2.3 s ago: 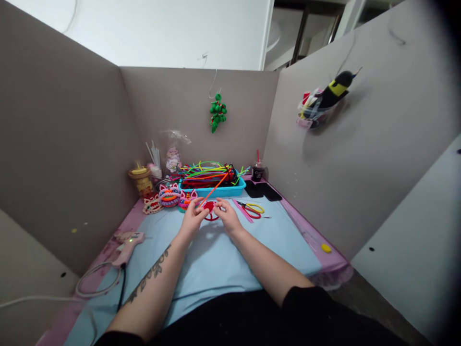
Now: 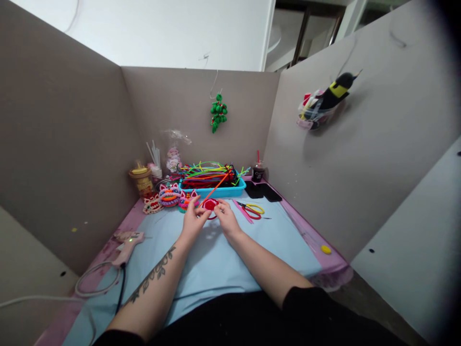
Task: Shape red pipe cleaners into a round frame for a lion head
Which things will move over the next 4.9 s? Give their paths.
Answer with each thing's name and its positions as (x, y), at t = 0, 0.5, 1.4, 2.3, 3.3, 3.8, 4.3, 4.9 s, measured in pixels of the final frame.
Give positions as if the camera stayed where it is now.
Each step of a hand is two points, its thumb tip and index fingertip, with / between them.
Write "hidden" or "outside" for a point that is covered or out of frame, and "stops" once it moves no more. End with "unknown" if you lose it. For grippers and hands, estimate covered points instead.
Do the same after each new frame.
right hand: (215, 207)/(214, 212) (216, 209)/(213, 208) (214, 209)/(214, 210) (216, 207)/(216, 210) (214, 210)/(214, 211) (214, 209)/(213, 211) (241, 207)/(241, 206) (238, 203)/(241, 196)

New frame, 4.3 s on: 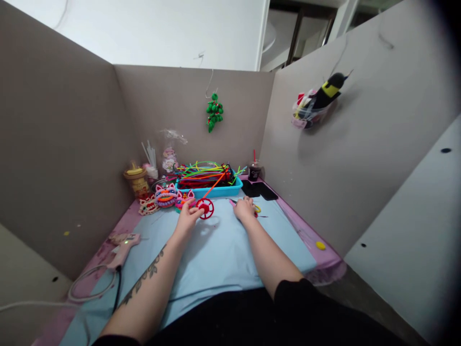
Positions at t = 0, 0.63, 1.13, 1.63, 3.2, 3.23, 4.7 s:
round red pipe cleaner frame: (205, 209) (205, 209) (197, 202) (199, 201) (201, 202) (200, 202) (195, 207)
left hand: (206, 208)/(197, 199) (204, 207)/(197, 200) (193, 202)/(186, 201) (196, 203)/(188, 205) (198, 203)/(194, 206) (198, 202)/(194, 206) (193, 210)/(188, 207)
right hand: (238, 206)/(238, 205) (235, 202)/(238, 195) (218, 209)/(217, 206) (219, 208)/(214, 203) (195, 169)/(195, 172) (196, 166)/(196, 170) (221, 211)/(215, 210)

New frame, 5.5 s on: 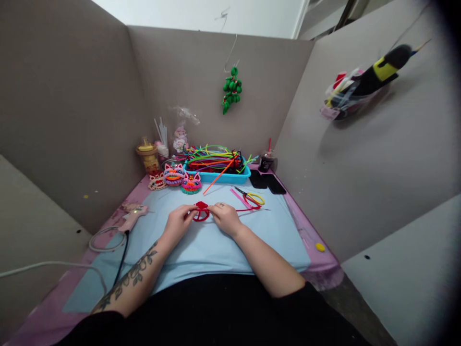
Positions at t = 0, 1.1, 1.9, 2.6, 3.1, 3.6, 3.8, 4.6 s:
left hand: (197, 213)/(199, 209) (204, 209)/(198, 199) (204, 206)/(206, 201) (205, 208)/(208, 204) stops

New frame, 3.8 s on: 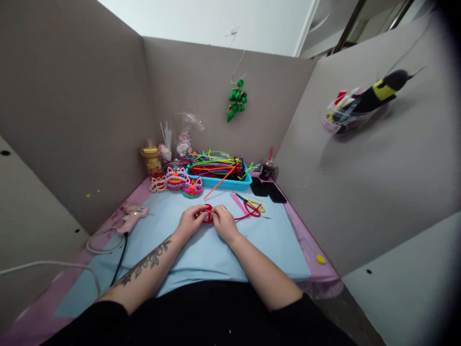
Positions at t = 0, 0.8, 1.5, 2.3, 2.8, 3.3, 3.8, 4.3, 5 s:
round red pipe cleaner frame: (207, 213) (204, 209) (205, 209) (208, 210) (206, 211) (206, 211) (205, 210) (206, 212) (200, 207)
long red pipe cleaner: (238, 219) (237, 220) (238, 220) (239, 218) (238, 216) (238, 217) (238, 215) (240, 209) (228, 201)
left hand: (207, 212)/(209, 208) (206, 215)/(210, 210) (206, 214)/(210, 209) (208, 215)/(211, 207) (208, 210)/(207, 203) (208, 212)/(209, 207) (207, 211)/(207, 205) (209, 212)/(209, 207) (198, 205)/(198, 200)
right hand: (214, 213)/(210, 214) (210, 213)/(211, 217) (212, 214)/(210, 217) (216, 210)/(213, 214) (213, 212)/(209, 212) (213, 212)/(210, 215) (213, 212)/(210, 211) (214, 211)/(212, 211) (237, 200)/(232, 197)

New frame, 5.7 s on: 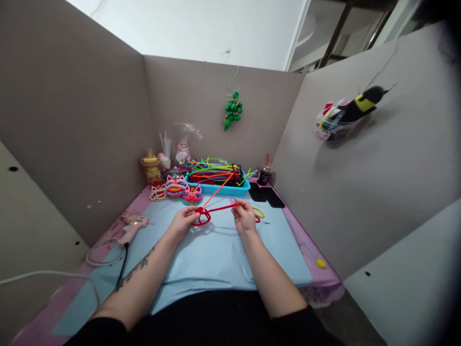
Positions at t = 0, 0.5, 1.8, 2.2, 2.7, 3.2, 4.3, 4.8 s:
long red pipe cleaner: (228, 207) (227, 207) (216, 200) (225, 209) (222, 215) (219, 219) (208, 223) (204, 225)
left hand: (200, 214)/(199, 208) (201, 217)/(200, 210) (197, 212)/(195, 206) (202, 217)/(201, 210) (202, 217)/(201, 211) (202, 219)/(202, 211) (204, 221)/(201, 209) (205, 222)/(201, 208)
right hand: (236, 205)/(238, 202) (234, 205)/(237, 203) (221, 212)/(224, 203) (225, 209)/(226, 208) (214, 218)/(215, 216) (212, 219)/(212, 217) (212, 218)/(210, 217) (209, 221)/(207, 218)

